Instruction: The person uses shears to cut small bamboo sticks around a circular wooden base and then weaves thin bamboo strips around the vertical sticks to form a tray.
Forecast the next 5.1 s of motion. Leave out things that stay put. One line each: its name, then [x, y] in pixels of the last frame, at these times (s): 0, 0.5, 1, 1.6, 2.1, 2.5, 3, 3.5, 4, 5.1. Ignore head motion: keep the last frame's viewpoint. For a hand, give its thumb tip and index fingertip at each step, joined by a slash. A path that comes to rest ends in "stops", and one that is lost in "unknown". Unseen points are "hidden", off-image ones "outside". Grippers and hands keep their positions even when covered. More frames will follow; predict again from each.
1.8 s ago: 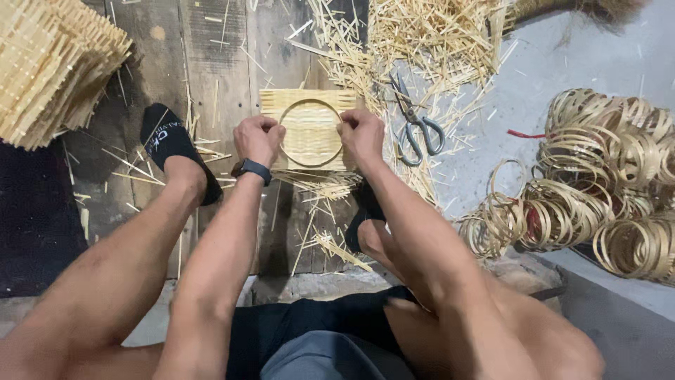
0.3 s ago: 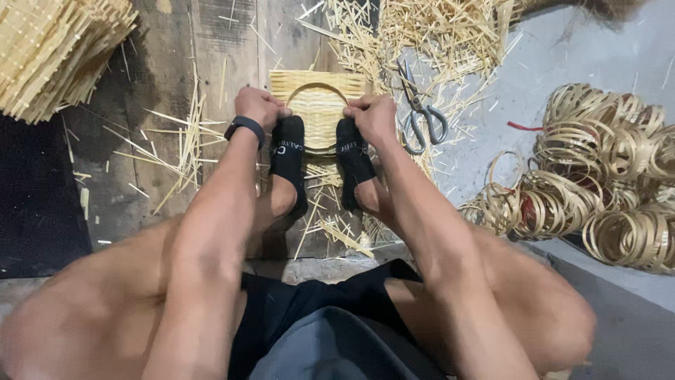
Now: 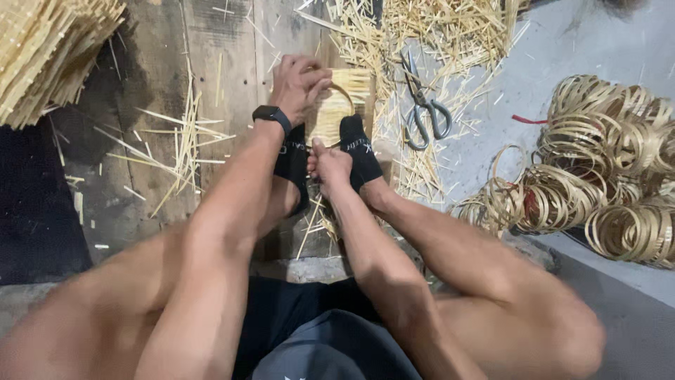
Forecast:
grey-handled shears: [421, 102] [421, 102] [421, 102] [421, 102] [422, 106] [417, 120] [387, 112] [390, 110] [396, 109] [390, 115]
round wooden mold with handle: hidden hidden hidden hidden [343, 109] [358, 85] [370, 91] [368, 94] [367, 95] [373, 98]
woven bamboo mat: [331, 109] [326, 111] [322, 120] [330, 120] [334, 85] [344, 63] [353, 72] [355, 75] stops
thin bamboo ring: [322, 116] [319, 116] [323, 121] [329, 120] [329, 110] [336, 91] [349, 99] [349, 103] stops
left hand: [328, 85]/[326, 75] [322, 80]/[320, 78] [320, 83]/[317, 86] [313, 83]/[302, 75] [318, 144]/[323, 129] [339, 116]/[341, 76] [364, 119]/[346, 82] [359, 123]/[356, 85] [358, 122]/[345, 84] [354, 133]/[364, 97]
right hand: [313, 140]/[312, 157] [339, 125]/[342, 131] [339, 91]/[350, 98] [377, 49]/[378, 60] [428, 137]/[437, 131] [414, 154]/[422, 143] [392, 134]/[411, 116] [401, 125]/[415, 117] [407, 122]/[419, 115] [401, 128]/[415, 116]

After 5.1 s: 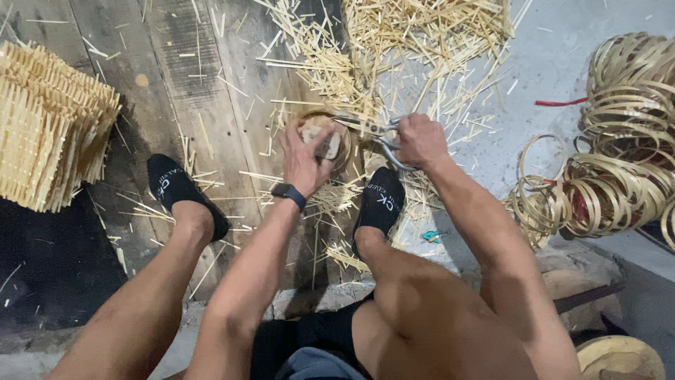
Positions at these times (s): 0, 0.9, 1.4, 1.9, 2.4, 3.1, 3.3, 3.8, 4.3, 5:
grey-handled shears: [376, 131] [375, 133] [377, 131] [382, 132] [384, 138] [415, 115] stops
round wooden mold with handle: [322, 139] [320, 140] [320, 143] [328, 146] [330, 150] [330, 160] [330, 160] [330, 160] [330, 160] [345, 162]
woven bamboo mat: [320, 114] [315, 113] [318, 116] [325, 120] [326, 124] hidden hidden hidden hidden [293, 169]
thin bamboo ring: [321, 140] [320, 143] [319, 144] [327, 146] [329, 149] [328, 153] [337, 160] [325, 154] [325, 150] [293, 169]
left hand: [333, 163]/[332, 127] [343, 157]/[333, 125] [339, 157]/[316, 119] [337, 165]/[328, 126] [327, 170]/[342, 136] [317, 129]/[316, 126] [330, 135]/[329, 129] [301, 162]/[311, 160] [311, 164]/[310, 160] [270, 149]/[267, 151]
right hand: [389, 142]/[404, 126] [391, 144]/[404, 134] [396, 139]/[404, 128] [393, 147]/[408, 129] [395, 147]/[411, 132] [391, 142]/[405, 137] [354, 150]/[357, 144] [351, 161]/[351, 166] [353, 153]/[356, 155] [358, 155]/[353, 154]

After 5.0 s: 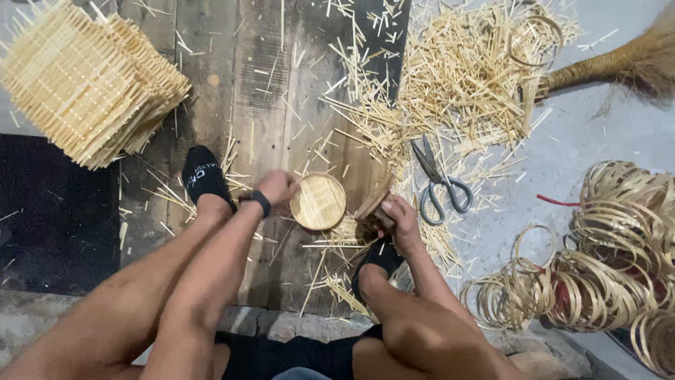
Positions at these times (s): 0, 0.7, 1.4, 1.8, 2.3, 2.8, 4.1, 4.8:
round wooden mold with handle: [373, 208] [340, 170] [340, 170] [340, 170] [340, 170] hidden hidden hidden
woven bamboo mat: [319, 202] outside outside outside outside hidden hidden hidden
thin bamboo ring: [319, 202] outside outside outside outside hidden hidden hidden
woven bamboo mat: [76, 79] [76, 79] [89, 81] [87, 86] [253, 75] [340, 163] [337, 171] [337, 171]
thin bamboo ring: [535, 247] [535, 247] [535, 247] [535, 247] [535, 247] [535, 247] [526, 221] [391, 226]
left hand: [299, 179]/[295, 179] [290, 142]/[281, 129] [95, 116]/[88, 122] [78, 117]/[68, 123] [206, 116]/[193, 106] [308, 173]/[304, 166] [300, 166]/[294, 155] [382, 174]/[393, 198]
right hand: [385, 205]/[378, 203] [360, 191]/[354, 194] [358, 205]/[352, 207] [357, 206]/[352, 208] [378, 187]/[376, 188] [368, 176]/[370, 172] [508, 243]/[507, 238] [400, 214]/[413, 194]

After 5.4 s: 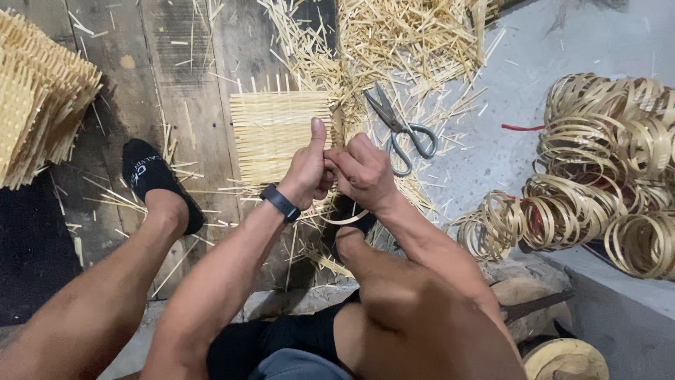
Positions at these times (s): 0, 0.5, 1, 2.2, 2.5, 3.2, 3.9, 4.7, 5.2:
thin bamboo ring: [340, 192] [308, 152] [316, 167] [465, 132] hidden hidden hidden hidden hidden
thin bamboo ring: hidden hidden hidden hidden hidden hidden [490, 209] [479, 202] [387, 210]
bundle of small bamboo rings: [489, 226] [489, 226] [489, 226] [489, 226] [481, 239] [480, 149] [472, 138] stops
long black scissors: [522, 310] [522, 310] [522, 310] [522, 310] [522, 310] [522, 310] [551, 343] [528, 364] [528, 364]
left hand: [312, 119]/[327, 167] [268, 109]/[284, 122] [291, 124]/[290, 143] [309, 148]/[308, 139] [355, 225]/[354, 206] [337, 282]/[334, 266] [316, 330]/[315, 320] [352, 243]/[355, 231] [371, 177]/[376, 169]
right hand: [331, 161]/[329, 154] [356, 175]/[344, 163] [351, 125]/[351, 151] [471, 143]/[460, 139] [486, 221]/[534, 221] [476, 179]/[492, 160] [512, 346]/[538, 328] [456, 204]/[461, 203] [398, 183]/[413, 168]

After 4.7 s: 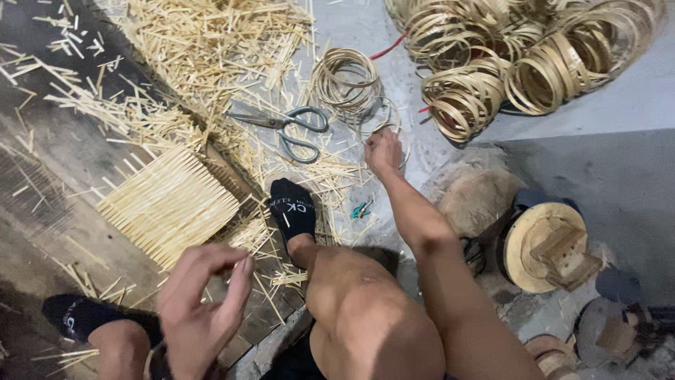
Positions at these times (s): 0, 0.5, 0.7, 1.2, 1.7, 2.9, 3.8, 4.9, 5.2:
woven bamboo mat: [169, 206] [169, 206] [169, 206] [169, 206] [169, 206] [169, 206] [169, 206] [169, 206] [180, 187]
thin bamboo ring: [380, 132] [274, 207] [252, 220] [230, 252] [175, 205] [151, 193] [168, 201] [172, 206] [177, 203]
left hand: [246, 263]/[238, 253] [245, 189]/[248, 178] [214, 194]/[221, 192] [155, 192]/[193, 229] [108, 205]/[138, 204] [115, 213]/[114, 212] [137, 218]/[131, 220] [139, 217]/[129, 215] [152, 185]/[147, 181]
right hand: [365, 147]/[367, 143] [264, 180]/[265, 159] [230, 191]/[222, 179] [196, 233]/[190, 226] [203, 158]/[195, 164] [183, 166]/[185, 159] [190, 175]/[191, 165] [194, 179]/[201, 180] [202, 220]/[212, 232]

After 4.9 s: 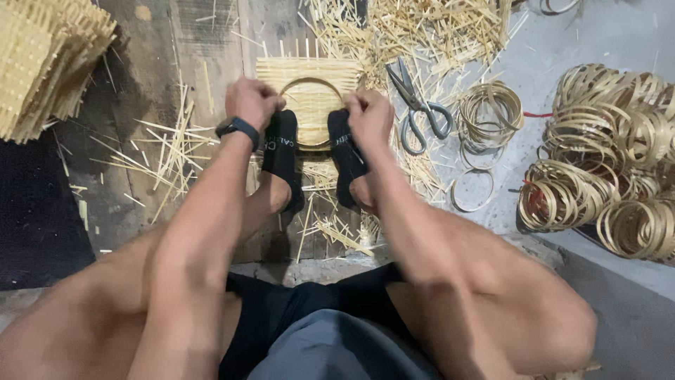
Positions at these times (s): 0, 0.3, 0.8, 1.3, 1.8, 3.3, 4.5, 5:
grey-handled shears: [417, 104] [417, 104] [417, 104] [417, 104] [417, 104] [394, 117] [397, 107] [392, 105]
round wooden mold with handle: hidden hidden hidden hidden [323, 97] [344, 97] [345, 103] [348, 107]
woven bamboo mat: [308, 102] [325, 101] [322, 110] [324, 112] [318, 87] [347, 63] [342, 71] [352, 75]
thin bamboo ring: [312, 112] [315, 113] [320, 114] [321, 114] hidden [342, 97] [344, 103] [346, 106]
left hand: [282, 99]/[276, 91] [317, 84]/[316, 78] [317, 75]/[310, 78] [314, 75]/[306, 85] [310, 129]/[322, 117] [359, 107]/[332, 75] [353, 123]/[344, 85] [342, 129]/[360, 99]
right hand: [344, 107]/[345, 112] [312, 141]/[310, 156] [343, 97]/[347, 101] [354, 90]/[355, 98] [454, 120]/[455, 118] [393, 133]/[414, 121] [400, 123]/[419, 113] [402, 123]/[415, 113]

